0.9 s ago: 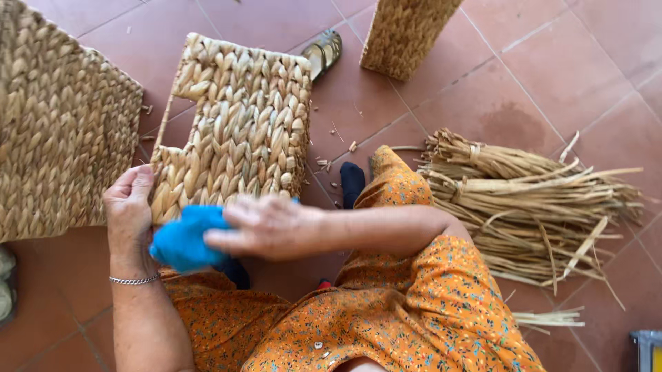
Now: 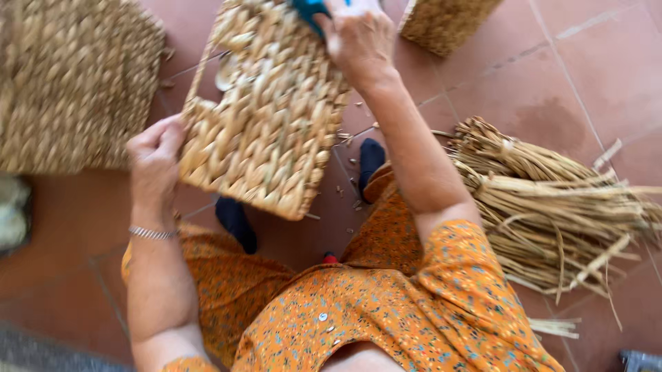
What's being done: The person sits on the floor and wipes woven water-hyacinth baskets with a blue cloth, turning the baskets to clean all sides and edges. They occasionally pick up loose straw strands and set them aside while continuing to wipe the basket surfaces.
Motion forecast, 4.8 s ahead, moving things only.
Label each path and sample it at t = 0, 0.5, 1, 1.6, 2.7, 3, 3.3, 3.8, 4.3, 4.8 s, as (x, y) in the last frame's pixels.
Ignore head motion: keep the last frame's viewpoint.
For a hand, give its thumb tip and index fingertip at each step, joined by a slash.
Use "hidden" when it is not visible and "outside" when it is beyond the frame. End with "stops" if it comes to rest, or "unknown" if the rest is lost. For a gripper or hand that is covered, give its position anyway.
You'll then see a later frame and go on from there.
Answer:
woven water-hyacinth basket: (267, 109) (287, 109) (256, 69) (271, 70) (229, 169) (255, 179) (292, 141) (299, 115) (284, 128) (288, 130)
blue cloth: (312, 10) (250, 24) (226, 122) (224, 172) (286, 79) (332, 64) (385, 62) (242, 170) (287, 96) (335, 74)
left hand: (177, 123)/(188, 117) (194, 106)/(204, 102) (177, 75)/(187, 83) (181, 98)/(190, 99) (165, 41)/(173, 60) (209, 67)/(209, 95) (224, 83)/(226, 112) (199, 158)/(206, 162) (195, 162)/(202, 170) (195, 153)/(207, 162)
right hand: (310, 19)/outside (296, 42)/(257, 27) (275, 128)/(249, 117) (274, 181)/(244, 169) (303, 85)/(291, 74) (343, 49)/(337, 46) (388, 28)/(392, 36) (285, 167)/(266, 158) (308, 121)/(297, 107) (336, 88)/(329, 60)

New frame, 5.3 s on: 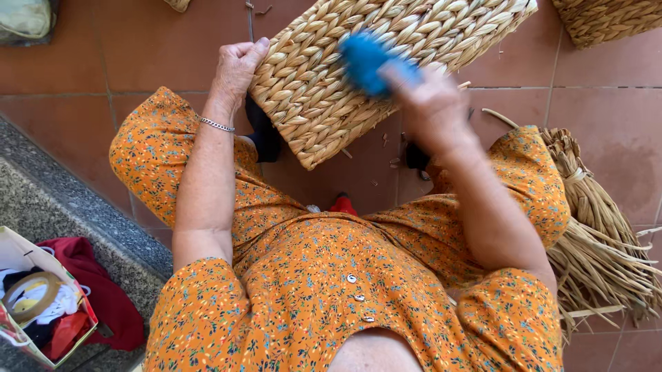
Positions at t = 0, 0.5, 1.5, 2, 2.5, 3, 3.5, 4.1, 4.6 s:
woven water-hyacinth basket: (383, 62) (382, 57) (379, 56) (376, 53) (385, 45) (402, 54) (390, 67) (400, 57) (388, 59)
blue cloth: (372, 64) (456, 20) (447, 20) (456, 12) (318, 101) (299, 88) outside outside (302, 83)
left hand: (265, 41)/(269, 62) (346, 17)/outside (359, 14)/outside (292, 8)/outside (259, 32)/(262, 46) (261, 39)/(272, 57) (282, 55)/(282, 82) (280, 56)/(287, 71) (267, 45)/(264, 70)
right hand: (405, 94)/(388, 76) (450, 57)/(467, 19) (446, 60)/(465, 21) (454, 52)/(470, 14) (371, 109)/(343, 101) (353, 113)/(327, 91) (488, 18)/outside (523, 10)/outside (342, 120)/(318, 97)

